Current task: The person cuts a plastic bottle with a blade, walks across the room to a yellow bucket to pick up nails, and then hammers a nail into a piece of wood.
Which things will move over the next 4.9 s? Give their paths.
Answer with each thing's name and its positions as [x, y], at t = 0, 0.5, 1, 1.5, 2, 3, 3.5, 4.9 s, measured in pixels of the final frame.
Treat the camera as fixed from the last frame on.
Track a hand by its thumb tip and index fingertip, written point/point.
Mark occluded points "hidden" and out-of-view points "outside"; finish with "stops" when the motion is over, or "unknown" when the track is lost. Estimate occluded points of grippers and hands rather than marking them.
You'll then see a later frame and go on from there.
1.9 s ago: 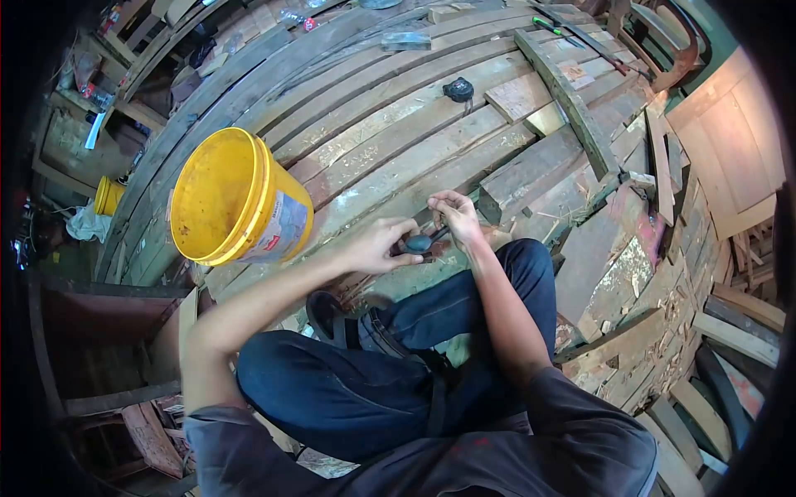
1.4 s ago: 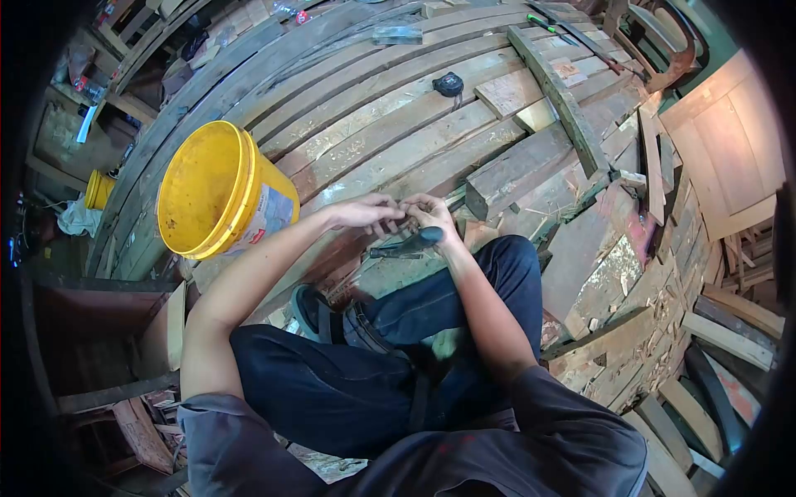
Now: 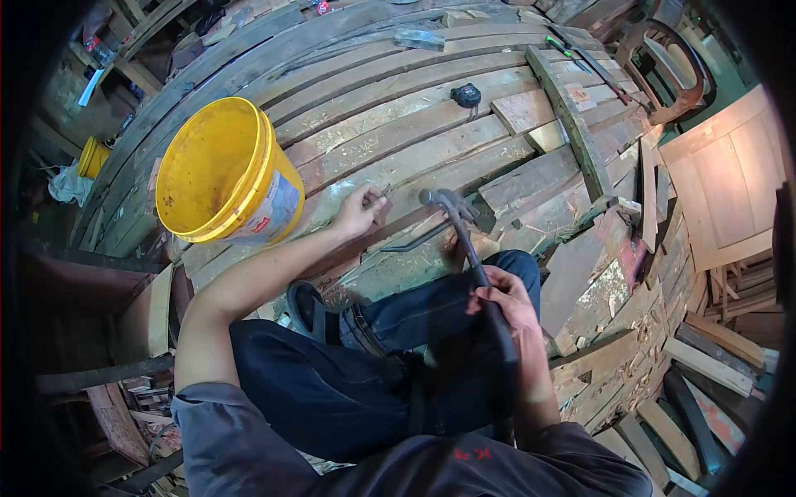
claw hammer with black handle: [476, 267] [451, 218] [440, 222] [448, 220] [445, 223] [450, 220] stops
small metal nail: [384, 193] [422, 223] [419, 227] [421, 230] [420, 235] [414, 227] [393, 205] [388, 205]
left hand: [383, 200]/[379, 198] [409, 221]/[413, 216] [418, 227]/[413, 221] [426, 241]/[411, 239] [423, 240]/[420, 245] [406, 232]/[405, 226] [384, 206]/[383, 203] [383, 209]/[382, 205]
right hand: [477, 288]/[473, 272] [433, 220]/[437, 226] [422, 230]/[432, 225] [426, 224]/[439, 222] [423, 227]/[436, 226] [430, 222]/[443, 219] [438, 218]/[443, 220] [447, 235]/[454, 229]

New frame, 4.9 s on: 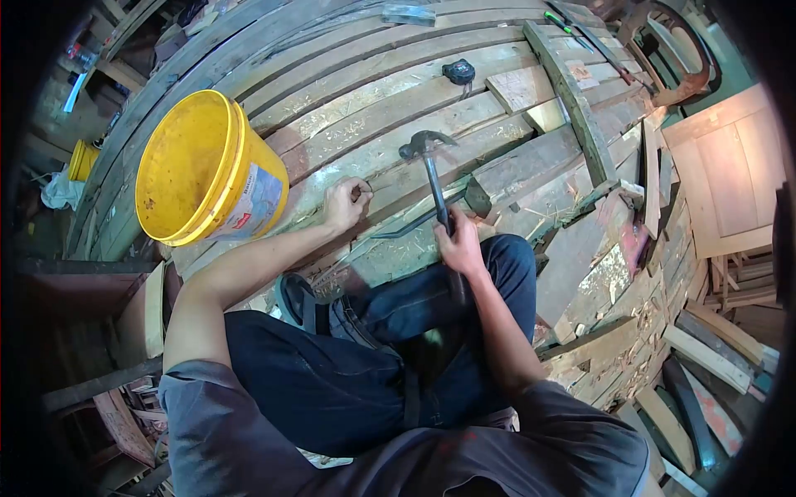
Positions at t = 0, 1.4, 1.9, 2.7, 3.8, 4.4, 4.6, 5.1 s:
claw hammer with black handle: [443, 214] [412, 229] [415, 226] [421, 229] [413, 229] stops
right hand: [437, 223]/[445, 217] [411, 248]/[421, 243] [413, 241]/[423, 237] [421, 244]/[431, 236] [413, 246]/[427, 246] stops

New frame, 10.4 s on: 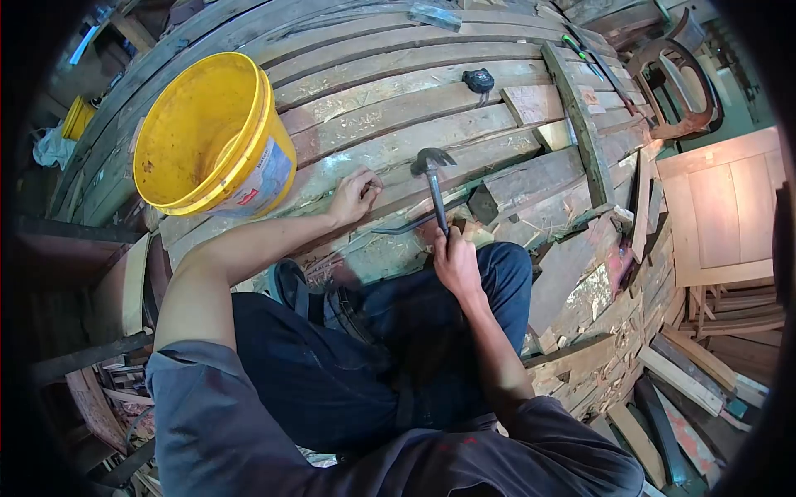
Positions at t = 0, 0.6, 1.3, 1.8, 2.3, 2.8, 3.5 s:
claw hammer with black handle: [442, 220] [420, 225] [429, 224] [436, 223] [445, 220] stops
right hand: [438, 231]/[445, 239] [419, 237]/[430, 244] [426, 234]/[435, 239] [435, 233]/[441, 242] [443, 229]/[448, 241] stops

